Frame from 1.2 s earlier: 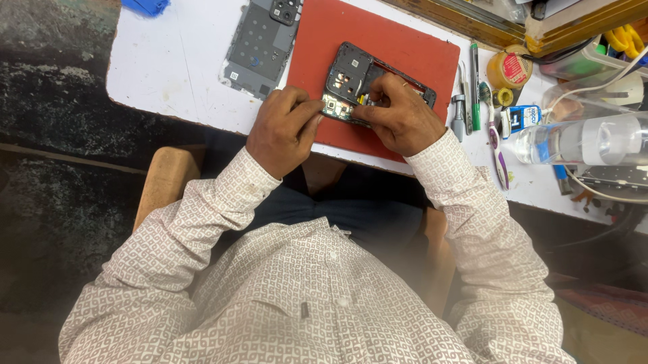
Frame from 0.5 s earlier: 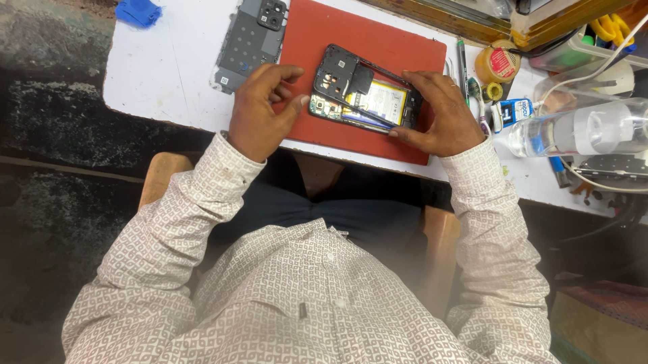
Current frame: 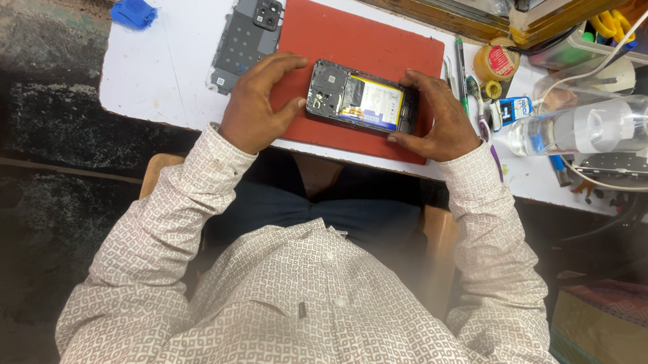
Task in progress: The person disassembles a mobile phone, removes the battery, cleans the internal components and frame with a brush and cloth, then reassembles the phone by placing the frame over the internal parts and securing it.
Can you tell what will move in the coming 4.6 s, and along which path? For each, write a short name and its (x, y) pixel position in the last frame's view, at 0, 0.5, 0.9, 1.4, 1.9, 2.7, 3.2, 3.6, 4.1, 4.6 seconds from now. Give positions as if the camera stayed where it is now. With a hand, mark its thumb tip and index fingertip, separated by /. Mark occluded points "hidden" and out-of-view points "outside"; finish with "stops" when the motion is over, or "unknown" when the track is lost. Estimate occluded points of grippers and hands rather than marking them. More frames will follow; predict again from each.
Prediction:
black plastic phone mid-frame: (361, 97) (360, 99) (360, 99) (360, 97) (359, 99) (361, 97) (360, 91) (358, 85) (357, 82) (360, 81)
left hand: (303, 104)/(304, 63) (316, 125)/(327, 78) (313, 124)/(322, 79) (314, 118)/(322, 75) (310, 122)/(322, 76) (314, 122)/(323, 71) (340, 123)/(346, 120) (340, 103)/(345, 112) (341, 91)/(353, 99) (340, 84)/(356, 95)
right hand: (392, 140)/(410, 73) (390, 142)/(404, 77) (392, 145)/(402, 87) (396, 140)/(402, 95) (359, 144)/(367, 118) (352, 132)/(358, 121) (358, 121)/(361, 107) (356, 112)/(357, 100) (369, 101)/(365, 87) (370, 91)/(365, 84)

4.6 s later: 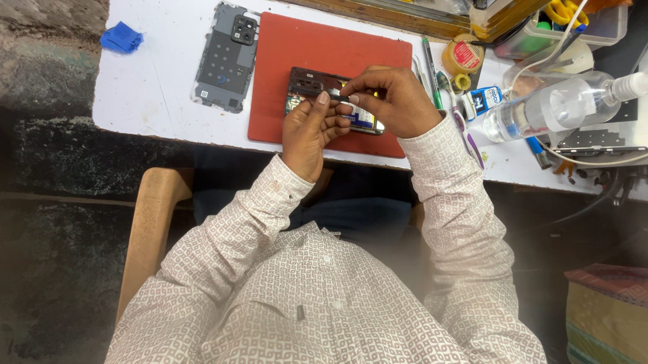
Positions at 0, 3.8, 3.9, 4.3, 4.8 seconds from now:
black plastic phone mid-frame: (341, 90) (327, 93) (328, 93) (332, 94) (347, 96)
small white strip of tape: hidden hidden outside (562, 146) (344, 129)
left hand: (322, 95)/(339, 104) (304, 98)/(308, 103) (304, 98)/(308, 103) (308, 101)/(311, 104) (322, 102)/(330, 109)

